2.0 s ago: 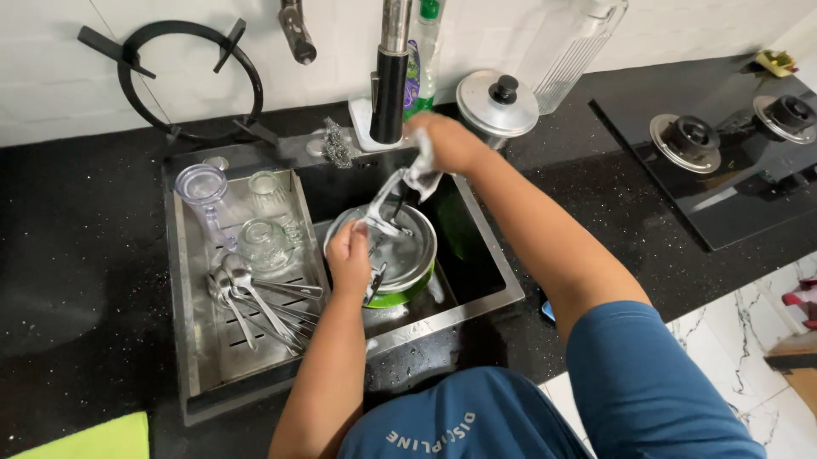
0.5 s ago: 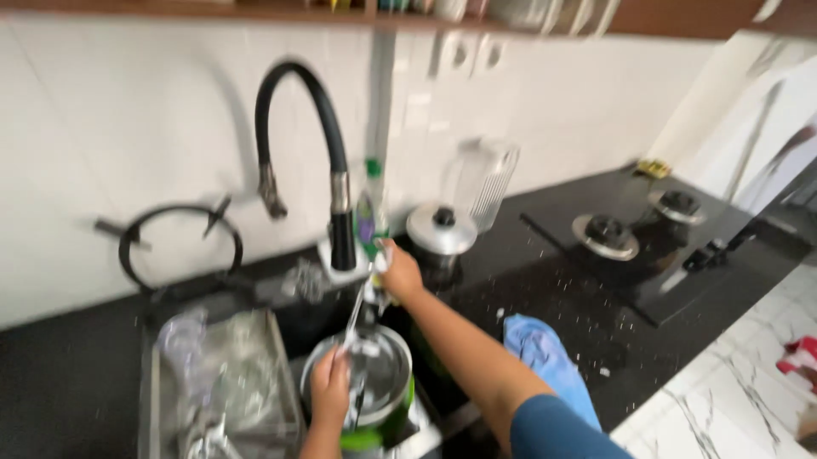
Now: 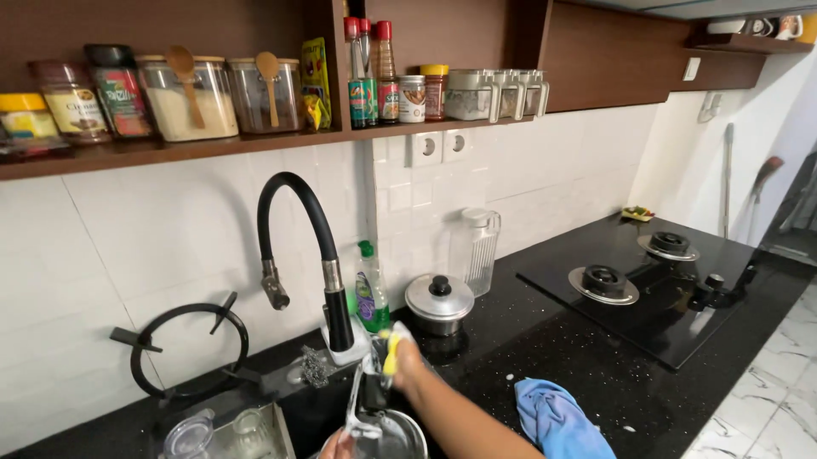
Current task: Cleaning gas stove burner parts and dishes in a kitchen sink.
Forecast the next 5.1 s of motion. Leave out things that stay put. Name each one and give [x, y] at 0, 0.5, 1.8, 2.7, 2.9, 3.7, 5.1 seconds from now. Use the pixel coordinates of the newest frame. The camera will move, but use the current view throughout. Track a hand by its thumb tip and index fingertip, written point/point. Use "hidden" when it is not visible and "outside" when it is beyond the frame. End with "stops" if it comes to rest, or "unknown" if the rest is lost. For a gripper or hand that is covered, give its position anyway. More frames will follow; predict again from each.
black stove burner grate: [368, 402] [370, 418] [372, 413] [369, 435] [368, 440] [378, 430] [376, 434]
yellow sponge: [391, 353] [396, 361] [380, 385] [383, 402] [356, 385] [355, 419] [345, 417]
left hand: [336, 424]/[343, 417] [348, 441]/[362, 439] [341, 439]/[367, 434] [342, 432]/[356, 440] [348, 431]/[361, 440] stops
right hand: [394, 333]/[377, 338] [395, 337]/[379, 341] [370, 359]/[376, 351] [374, 428]/[352, 399] [344, 397]/[346, 368] [345, 413]/[348, 405] [335, 422]/[345, 409]

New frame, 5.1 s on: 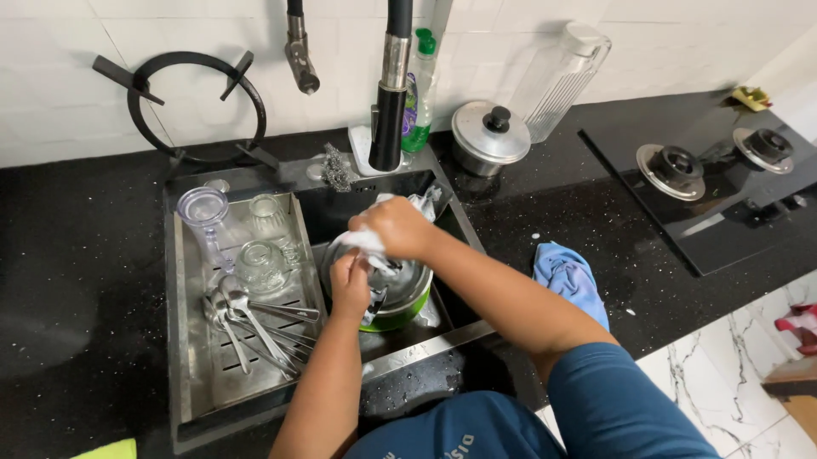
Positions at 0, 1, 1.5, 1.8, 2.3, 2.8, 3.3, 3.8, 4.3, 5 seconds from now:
black stove burner grate: [389, 261] [386, 248] [387, 248] [386, 243] [398, 236] [391, 239] [381, 233] [390, 236] [381, 230] [380, 232]
yellow sponge: [363, 241] [416, 173] [404, 177] [409, 176] [417, 201] [412, 218] [424, 184] [413, 229] [376, 137] [370, 139]
left hand: [365, 254]/[375, 261] [362, 251]/[374, 255] [367, 256]/[376, 257] [367, 256]/[378, 260] [373, 260]/[385, 261] [356, 260]/[366, 251] [339, 259]/[348, 248] [349, 254]/[364, 254] [360, 248]/[364, 249] [358, 235]/[369, 243]
right hand: [352, 243]/[363, 233] [411, 169]/[411, 157] [407, 187]/[402, 163] [413, 153]/[410, 146] [424, 170]/[430, 154] [411, 186]/[426, 156] [405, 164]/[411, 143] [407, 207]/[403, 197] [383, 125]/[377, 100] [289, 39]/[288, 31]

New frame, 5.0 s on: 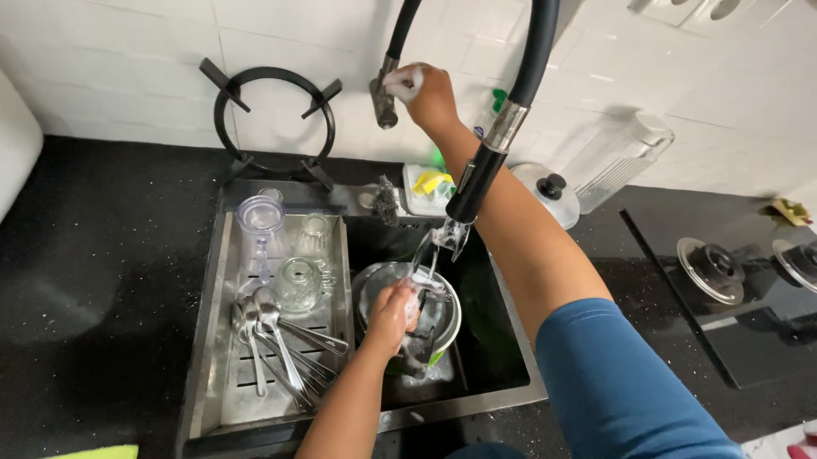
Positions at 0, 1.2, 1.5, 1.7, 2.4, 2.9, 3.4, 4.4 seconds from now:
black stove burner grate: [429, 283] [420, 297] [423, 302] [418, 314] [410, 305] [414, 300] [424, 308] [426, 285]
left hand: [407, 282]/[416, 292] [401, 275]/[405, 292] [404, 277]/[412, 286] [402, 277]/[412, 287] [398, 270]/[408, 283] [395, 274]/[403, 287] [396, 270]/[405, 285] [422, 228]/[414, 241]
right hand: [388, 87]/[389, 80] [408, 236]/[420, 243] [415, 252]/[438, 261] [403, 264]/[420, 268] [405, 250]/[400, 260] [406, 273]/[406, 259] [422, 256]/[411, 246] [451, 225]/[435, 224]

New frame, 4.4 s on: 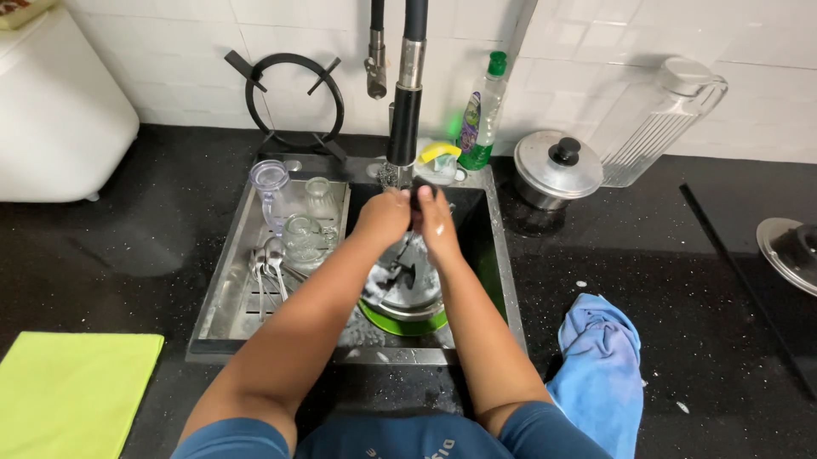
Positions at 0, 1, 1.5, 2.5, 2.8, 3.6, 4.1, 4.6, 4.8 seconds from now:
black stove burner grate: [407, 249] [408, 237] [407, 231] [409, 230] [402, 236] [393, 255] [393, 255] [405, 251] [408, 237]
left hand: [405, 193]/[402, 208] [400, 187]/[404, 201] [403, 180]/[406, 188] [387, 208]/[397, 221] [389, 188]/[398, 204] [385, 199]/[393, 203] [393, 193]/[402, 203] [402, 187]/[404, 191] [404, 199]/[406, 201]
right hand: [426, 187]/[417, 189] [428, 186]/[423, 180] [428, 186]/[417, 184] [454, 186]/[446, 191] [438, 188]/[425, 204] [400, 208]/[394, 200] [400, 202]/[394, 192] [427, 189]/[414, 199] [435, 184]/[416, 181]

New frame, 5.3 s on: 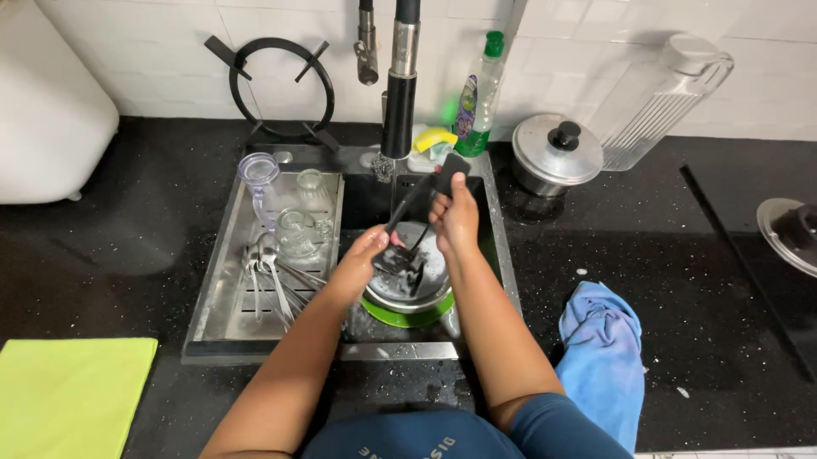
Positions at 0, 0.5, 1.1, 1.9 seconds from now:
black stove burner grate: [416, 223] [414, 227] [394, 241] [402, 230]
left hand: [386, 234]/[398, 242] [385, 184]/[395, 201] [384, 187]/[395, 195] [402, 188]/[410, 170]
right hand: [459, 174]/[438, 170] [458, 183]/[464, 181] [397, 199]/[399, 188] [413, 187]/[410, 178]

